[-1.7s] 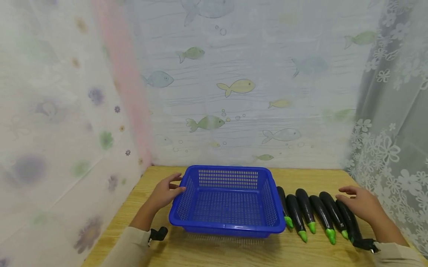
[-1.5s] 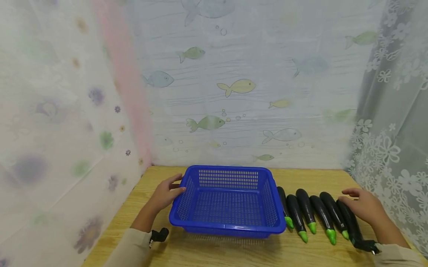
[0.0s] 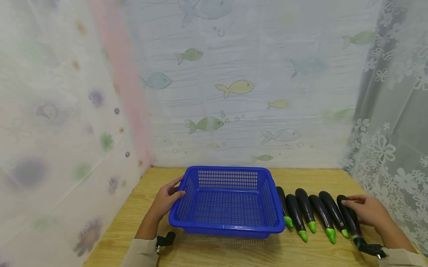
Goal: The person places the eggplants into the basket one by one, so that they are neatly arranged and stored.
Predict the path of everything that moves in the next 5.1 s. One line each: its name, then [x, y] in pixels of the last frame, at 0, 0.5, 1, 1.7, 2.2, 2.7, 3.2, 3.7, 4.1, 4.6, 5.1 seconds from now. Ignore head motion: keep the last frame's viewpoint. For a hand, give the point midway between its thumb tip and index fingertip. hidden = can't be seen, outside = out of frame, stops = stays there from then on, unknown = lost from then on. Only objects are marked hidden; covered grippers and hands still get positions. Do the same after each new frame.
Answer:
dark purple eggplant with green stem: [349, 215] [342, 208] [328, 196] [301, 186] [281, 182] [262, 183] [246, 187] [236, 192] [229, 194] [218, 198] [196, 203]
right hand: [344, 200] [339, 188] [327, 178] [300, 167] [280, 164] [260, 166] [246, 170] [235, 176] [229, 180] [221, 183] [211, 188]

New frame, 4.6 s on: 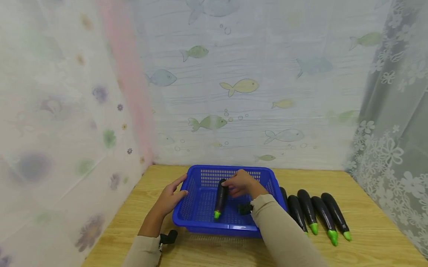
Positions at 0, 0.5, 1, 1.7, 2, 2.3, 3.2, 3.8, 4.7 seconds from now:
dark purple eggplant with green stem: [221, 197] [200, 202] stops
right hand: [224, 183] [213, 188] [212, 192] [212, 186] [216, 180] [225, 175] [267, 174] [313, 178] [343, 185]

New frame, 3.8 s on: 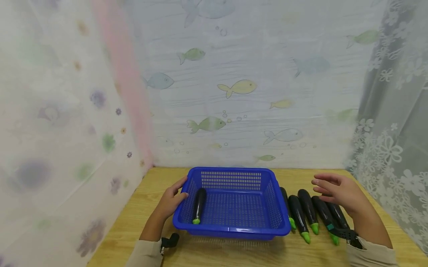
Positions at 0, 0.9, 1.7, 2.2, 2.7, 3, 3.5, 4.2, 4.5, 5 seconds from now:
dark purple eggplant with green stem: [337, 214] [337, 214] [337, 214] [337, 214] [336, 213] [337, 213] [338, 212] [343, 208] stops
right hand: [313, 178] [343, 184] [343, 193] [337, 199] [333, 201] [333, 202] [334, 201] [342, 197] stops

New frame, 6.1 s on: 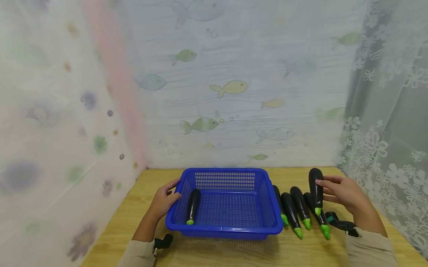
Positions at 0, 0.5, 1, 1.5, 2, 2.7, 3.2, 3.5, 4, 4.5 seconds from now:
dark purple eggplant with green stem: [316, 189] [309, 181] [296, 179] [280, 177] [266, 180] [253, 183] [244, 185] [237, 188] [226, 190] [216, 198]
right hand: [319, 178] [311, 170] [296, 167] [280, 166] [266, 168] [251, 171] [242, 173] [236, 175] [224, 179] [216, 187]

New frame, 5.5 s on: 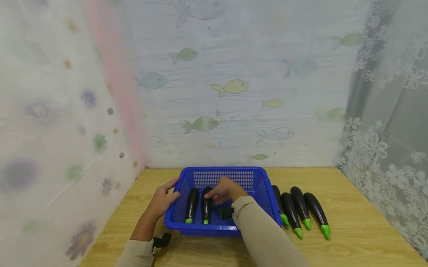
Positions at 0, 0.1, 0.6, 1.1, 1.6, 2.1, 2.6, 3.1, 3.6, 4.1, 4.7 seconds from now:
right hand: [207, 195] [207, 195] [204, 197] [206, 195] [206, 195] [206, 194] [204, 188] [207, 180] [216, 176] [234, 173] [257, 171]

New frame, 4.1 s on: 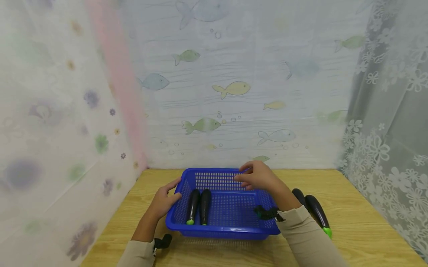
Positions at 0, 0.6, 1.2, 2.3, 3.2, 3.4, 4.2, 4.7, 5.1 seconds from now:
right hand: [235, 175] [258, 173] [285, 173] [313, 186] [316, 198] [314, 199] [314, 201] [316, 199] [317, 194]

